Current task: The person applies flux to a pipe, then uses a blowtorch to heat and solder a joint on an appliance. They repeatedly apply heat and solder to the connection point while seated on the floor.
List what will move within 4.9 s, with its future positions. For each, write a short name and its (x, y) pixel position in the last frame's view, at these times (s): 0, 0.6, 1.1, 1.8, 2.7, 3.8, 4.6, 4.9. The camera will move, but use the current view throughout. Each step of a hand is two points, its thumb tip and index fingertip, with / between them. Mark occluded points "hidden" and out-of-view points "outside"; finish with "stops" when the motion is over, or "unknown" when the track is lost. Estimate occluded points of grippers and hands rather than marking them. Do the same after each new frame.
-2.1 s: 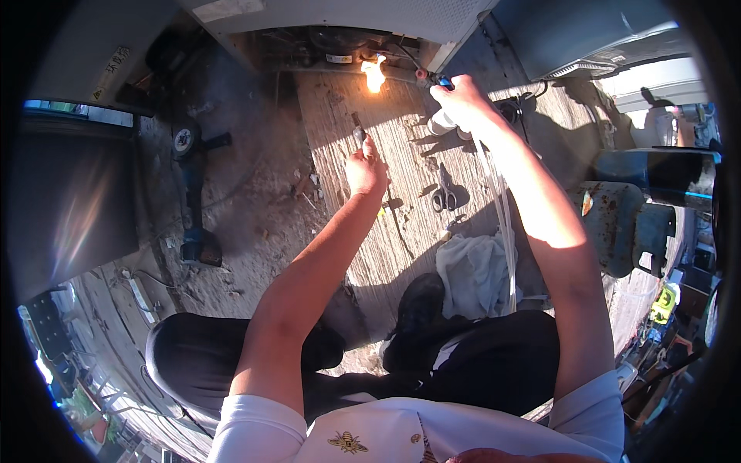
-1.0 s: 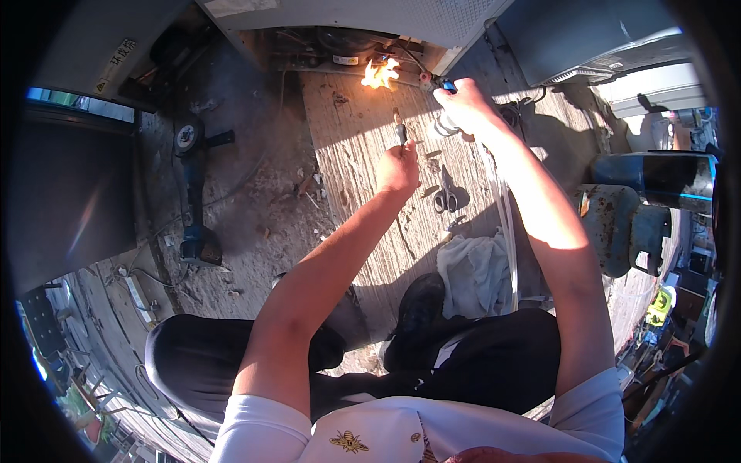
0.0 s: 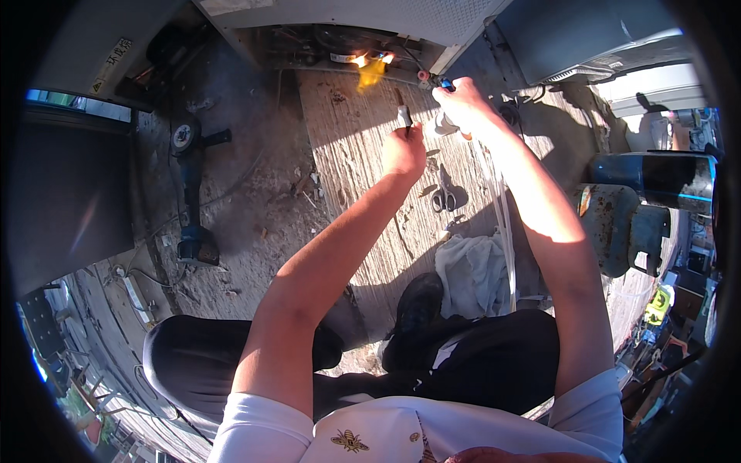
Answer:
pliers with red and black handles: (404, 116) (400, 97) (396, 91) (404, 98) (400, 93) (411, 130) (405, 96) (407, 104)
left hand: (417, 125)/(418, 140) (411, 105)/(413, 122) (409, 97)/(410, 110) (416, 108)/(417, 127) (414, 102)/(413, 112) (425, 144)/(427, 156) (420, 100)/(416, 113) (420, 116)/(421, 126)

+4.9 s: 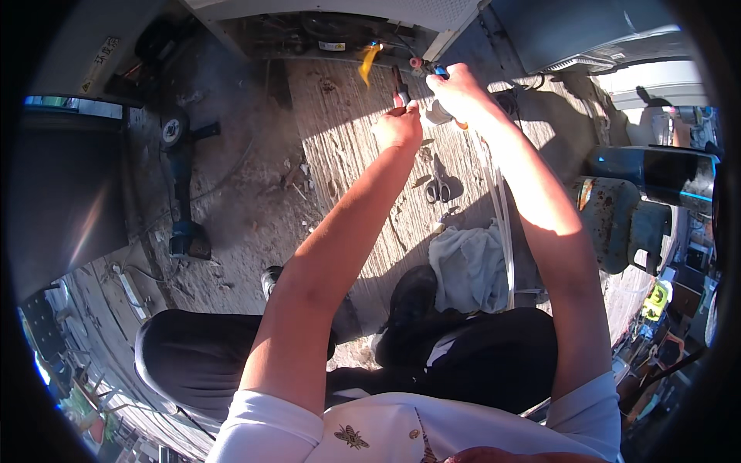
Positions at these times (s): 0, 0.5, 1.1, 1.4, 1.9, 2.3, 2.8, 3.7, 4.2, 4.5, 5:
pliers with red and black handles: (401, 93) (405, 89) (393, 81) (391, 77) stops
left hand: (414, 105)/(415, 116) (417, 99)/(418, 110) (408, 86)/(407, 96) (408, 82)/(401, 88) (405, 78)/(391, 78) (405, 77)/(395, 81) (409, 81)/(397, 86) stops

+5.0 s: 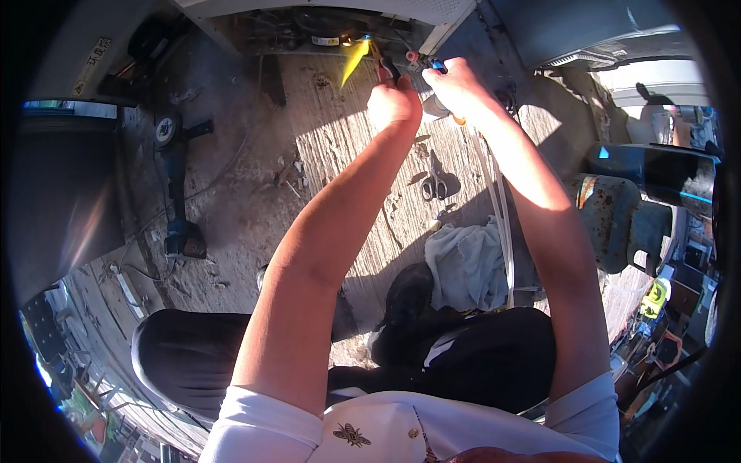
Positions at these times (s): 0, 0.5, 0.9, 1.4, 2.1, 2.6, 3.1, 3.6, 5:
gas brazing torch with blue handle and hoses: (425, 61) (427, 61) (436, 63) (455, 112) (470, 138) (474, 145) (459, 153) (466, 149) (459, 144)
pliers with red and black handles: (387, 69) (410, 67) (393, 101) (368, 168) (352, 174) (394, 196) (418, 250) (411, 245) (411, 245)
left hand: (406, 78)/(392, 75) (423, 78)/(416, 81) (403, 118)/(397, 125) (374, 177)/(367, 184) (347, 173)/(337, 191) (367, 189)/(351, 204) (384, 253)/(365, 244) (407, 182)/(405, 174) (350, 187)/(351, 178)
right hand: (424, 73)/(437, 85) (427, 71)/(441, 86) (436, 75)/(445, 87) (451, 127)/(454, 138) (465, 158)/(462, 172) (469, 161)/(463, 173) (457, 169)/(454, 185) (464, 167)/(457, 177) (456, 163)/(448, 170)

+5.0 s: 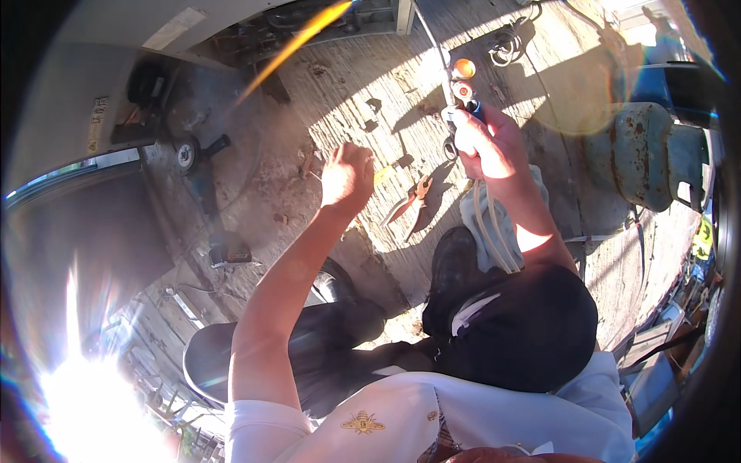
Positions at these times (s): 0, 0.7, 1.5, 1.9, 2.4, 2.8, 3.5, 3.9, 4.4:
gas brazing torch with blue handle and hoses: (457, 94) (473, 77) (465, 82) (464, 81) (467, 79) (468, 82) (475, 80) (484, 81) (482, 82)
pliers with red and black handles: (411, 204) (434, 221) (357, 165) (349, 163) (351, 163) (347, 156) (363, 140) (372, 133) (376, 131)
left hand: (371, 164)/(369, 155) (423, 228)/(424, 226) (350, 179)/(338, 175) (342, 171)/(326, 193) (340, 173)/(324, 187) (335, 166)/(322, 187) (344, 148)/(331, 172) (352, 142)/(334, 162) (354, 142)/(330, 144)
right hand: (458, 115)/(453, 124) (476, 99)/(467, 113) (471, 98)/(471, 122) (469, 99)/(477, 131) (471, 101)/(462, 118) (474, 105)/(448, 115) (483, 102)/(460, 111) (489, 101)/(467, 108) (488, 103)/(465, 108)

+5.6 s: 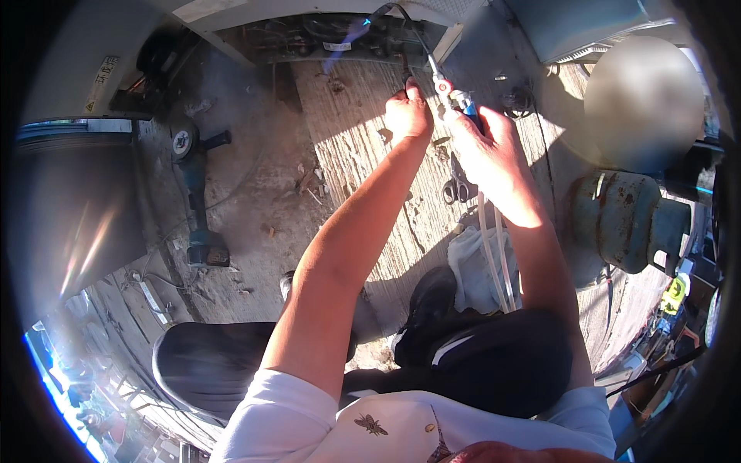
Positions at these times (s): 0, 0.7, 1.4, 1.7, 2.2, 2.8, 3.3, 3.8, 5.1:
gas brazing torch with blue handle and hoses: (447, 93) (445, 72) stops
left hand: (409, 78)/(420, 98) (407, 67)/(414, 86) (408, 66)/(418, 90) (409, 67)/(420, 89) (411, 66)/(423, 83) (411, 67)/(422, 87) (411, 67)/(424, 85) (412, 68)/(422, 87) (413, 65)/(428, 80)
right hand: (451, 114)/(457, 134) (437, 81)/(442, 102) (451, 78)/(463, 93) stops

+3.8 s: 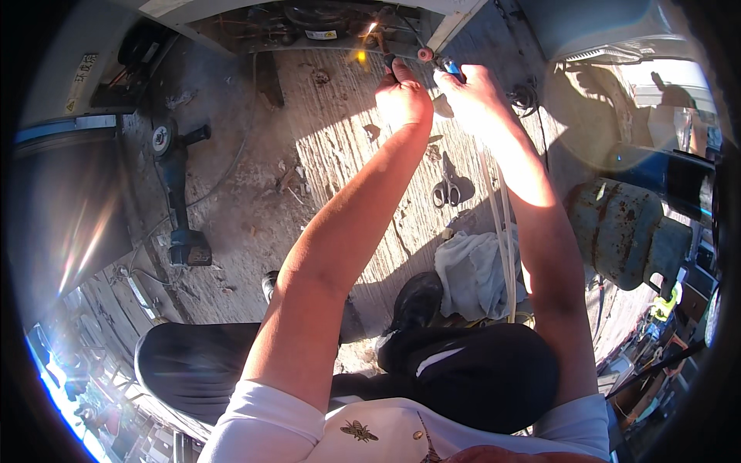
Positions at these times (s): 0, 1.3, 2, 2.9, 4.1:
left hand: (395, 59)/(407, 79) (396, 55)/(413, 71) (395, 54)/(411, 66) (396, 55)/(414, 64) (393, 54)/(417, 64)

